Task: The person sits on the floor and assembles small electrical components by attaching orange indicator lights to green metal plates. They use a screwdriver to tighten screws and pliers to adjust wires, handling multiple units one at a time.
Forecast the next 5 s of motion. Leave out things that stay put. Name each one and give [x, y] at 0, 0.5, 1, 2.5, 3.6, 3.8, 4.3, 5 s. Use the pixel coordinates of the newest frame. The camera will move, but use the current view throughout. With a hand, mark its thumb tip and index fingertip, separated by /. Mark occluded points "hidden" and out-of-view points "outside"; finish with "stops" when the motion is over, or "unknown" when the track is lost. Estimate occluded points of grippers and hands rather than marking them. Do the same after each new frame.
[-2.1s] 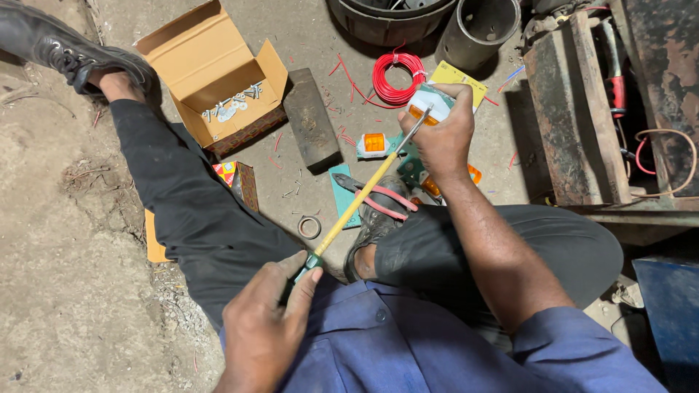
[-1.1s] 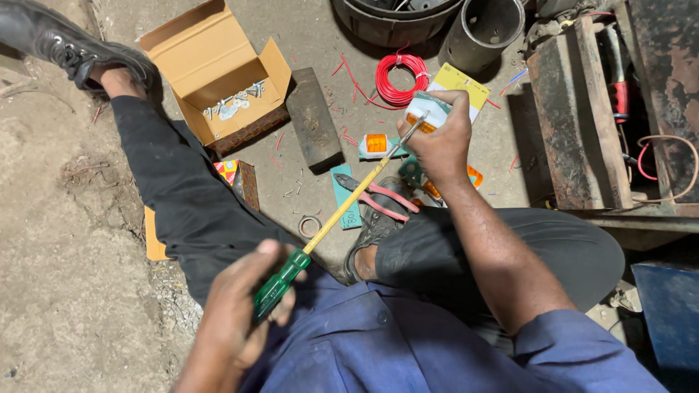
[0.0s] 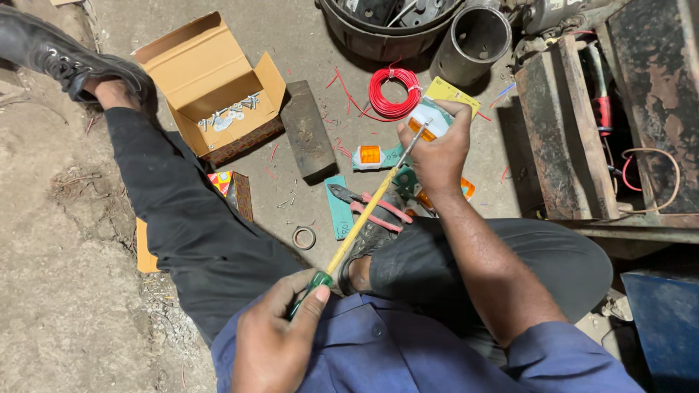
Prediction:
screwdriver with green handle and yellow shaft: [355, 230] [360, 225] [343, 224] [348, 225] [335, 220] [339, 226] [342, 219] [347, 227]
left hand: [321, 292]/[316, 279] [320, 289]/[314, 269] [312, 287]/[300, 270] [310, 280]/[300, 261] [295, 280]/[285, 252] [300, 268]/[292, 248] [309, 275]/[298, 251] [302, 283]/[307, 276]

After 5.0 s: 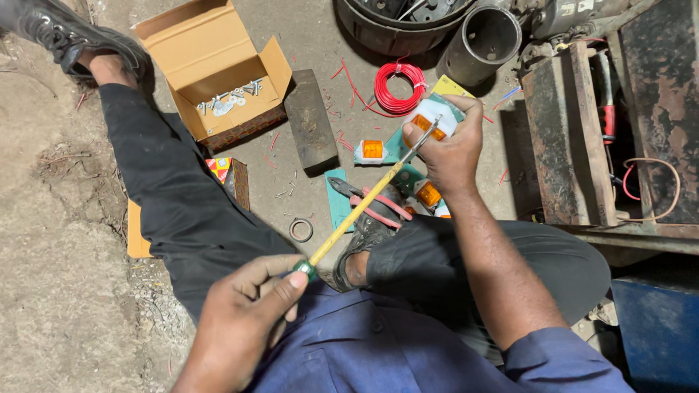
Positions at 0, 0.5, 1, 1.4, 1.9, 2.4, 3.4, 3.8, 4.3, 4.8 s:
left hand: [302, 275]/[307, 269] [309, 280]/[319, 275] [308, 283]/[319, 275] [305, 276]/[317, 276] [308, 271]/[303, 250] [316, 282]/[319, 270] [320, 282]/[313, 260] [314, 283]/[306, 264] [316, 279]/[309, 255] [312, 269]/[309, 255]

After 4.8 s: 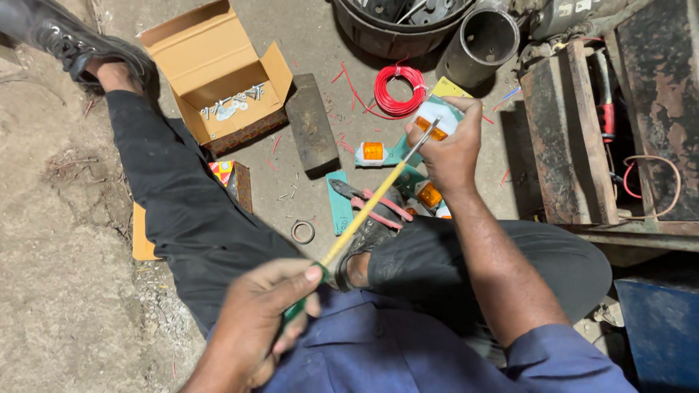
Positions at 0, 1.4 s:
screwdriver with green handle and yellow shaft: [358, 221] [339, 204]
left hand: [312, 268]/[309, 255] [295, 265]/[287, 238]

